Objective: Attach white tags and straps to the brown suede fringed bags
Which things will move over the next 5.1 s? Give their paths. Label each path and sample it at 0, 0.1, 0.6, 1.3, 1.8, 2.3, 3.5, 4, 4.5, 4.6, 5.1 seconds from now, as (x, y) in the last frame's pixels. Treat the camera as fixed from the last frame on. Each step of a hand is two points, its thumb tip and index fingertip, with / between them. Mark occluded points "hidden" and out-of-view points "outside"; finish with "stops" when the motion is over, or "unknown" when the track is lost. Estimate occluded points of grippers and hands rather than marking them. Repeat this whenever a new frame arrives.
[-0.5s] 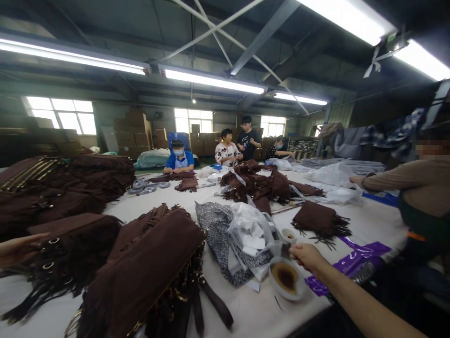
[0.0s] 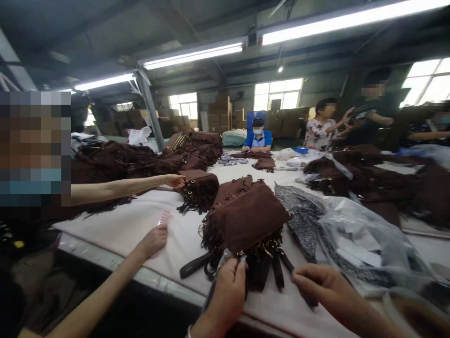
brown suede fringed bag: (250, 218) (251, 221) (261, 221) (256, 223) (256, 222) (259, 221) (241, 233) (241, 149) (265, 161) stops
brown suede fringed bag: hidden hidden hidden hidden hidden hidden hidden hidden (249, 192) (249, 192) (249, 204)
left hand: (248, 260)/(247, 273) (245, 264)/(248, 277) (242, 270)/(249, 276) (246, 266)/(247, 280) (244, 270)/(245, 280) (244, 269)/(249, 283) (183, 218)/(187, 213) (257, 126)/(264, 129) (252, 201)/(252, 203) (233, 230)/(232, 228) (232, 245)/(237, 251)
right hand: (295, 277)/(304, 298) (262, 272)/(266, 284) (246, 265)/(252, 271) (255, 273)/(250, 280) (244, 270)/(243, 276) (243, 272)/(250, 276) (259, 257)/(248, 248) unknown

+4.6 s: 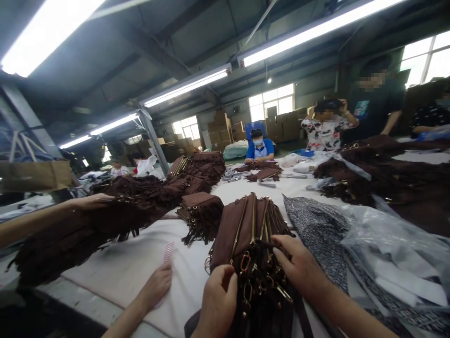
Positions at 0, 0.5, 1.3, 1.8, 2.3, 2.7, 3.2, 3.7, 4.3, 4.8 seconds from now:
brown suede fringed bag: (245, 225) (249, 239) (259, 259) (251, 233) (262, 230) (270, 232) (268, 229) stops
left hand: (237, 272)/(237, 269) (238, 293)/(245, 299) (221, 277)/(217, 300) (255, 239)/(252, 238) (256, 246)/(249, 256) (292, 286)/(297, 295) (290, 279)/(288, 282) (290, 280)/(290, 283) stops
right hand: (277, 251)/(270, 244) (279, 252)/(293, 269) (308, 311)/(300, 294) (267, 281)/(263, 280) (285, 275)/(282, 291) (298, 312)/(290, 314) (393, 275)/(397, 271) (404, 268)/(406, 272) outside (390, 273)/(399, 276)

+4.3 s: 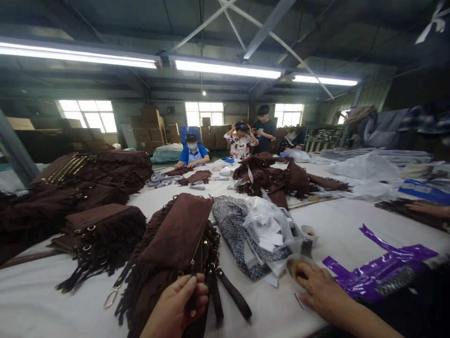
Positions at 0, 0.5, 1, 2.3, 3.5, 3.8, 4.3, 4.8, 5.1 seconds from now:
brown suede fringed bag: (178, 232) (180, 234) (176, 235) (178, 237) (173, 243) (171, 244) (176, 241) stops
small white paper tag: hidden hidden (266, 241) (212, 295) (213, 300) (215, 317) (213, 327) (211, 326) (209, 325)
left hand: (202, 277)/(202, 280) (200, 277)/(201, 281) (200, 276)/(201, 282) (204, 286)/(204, 293) (194, 297)/(198, 298) (196, 293)/(194, 295) (204, 290)/(195, 304) (207, 289)/(199, 306) (206, 292)/(199, 312)
right hand: (306, 297)/(296, 285) (264, 239)/(268, 240) (263, 232)/(263, 238) (266, 232)/(266, 237) (208, 299)/(212, 306) (212, 317)/(216, 324) (216, 322)/(218, 330) (212, 321)/(213, 330) (206, 316)/(206, 323)

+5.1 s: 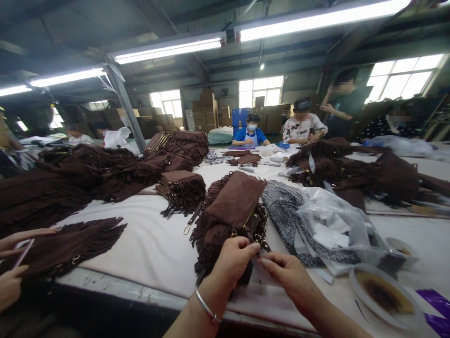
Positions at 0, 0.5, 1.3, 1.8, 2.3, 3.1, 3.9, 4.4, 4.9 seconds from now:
brown suede fringed bag: (238, 200) (237, 200) (236, 200) (235, 201) (235, 205) stops
small white paper tag: (261, 268) (256, 254) (251, 240) (249, 242) (241, 249) (243, 257) (244, 260) (238, 255) hidden
left hand: (260, 245)/(252, 256) (253, 251)/(254, 259) (248, 233)/(251, 241) (249, 227)/(251, 238) (246, 244)/(248, 245) (243, 255)/(250, 261) (246, 250)/(250, 261) (240, 251)/(247, 261) (240, 253)/(249, 254)
right hand: (260, 261)/(257, 266) (253, 242)/(251, 250) (245, 224)/(246, 232) (249, 227)/(247, 234) (252, 244)/(239, 240) (245, 236)/(234, 233) (250, 256)/(243, 255) (244, 249)/(241, 254) (245, 250)/(238, 254)

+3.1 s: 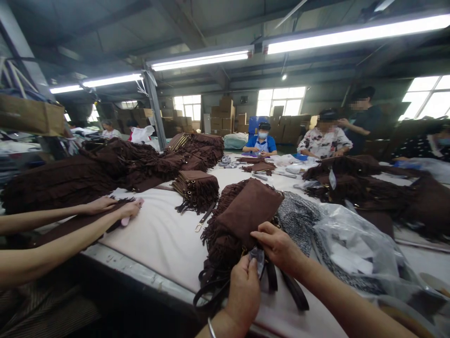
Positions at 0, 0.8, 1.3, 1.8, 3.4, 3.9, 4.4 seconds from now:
right hand: (260, 240)/(249, 236) (264, 260)/(257, 258) (259, 252)/(256, 257) (260, 253)/(252, 256) unknown

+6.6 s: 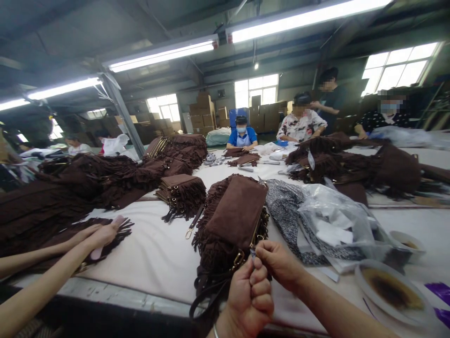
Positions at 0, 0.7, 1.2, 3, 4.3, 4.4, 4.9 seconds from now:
brown suede fringed bag: (237, 211) (234, 215) (234, 216) hidden (228, 201) stops
small white paper tag: (253, 255) (258, 254) (265, 277) (258, 229) hidden hidden hidden
long translucent white strip: hidden hidden hidden (314, 231) (265, 276) (268, 276) (285, 321)
left hand: (255, 258)/(255, 268) (258, 257)/(262, 273) (262, 263)/(269, 280) unknown
right hand: (254, 249)/(260, 260) (253, 251)/(252, 261) (253, 251)/(256, 266) (326, 255)/(320, 257) (263, 260)/(264, 272) (264, 259)/(269, 270) (269, 284)/(275, 301)

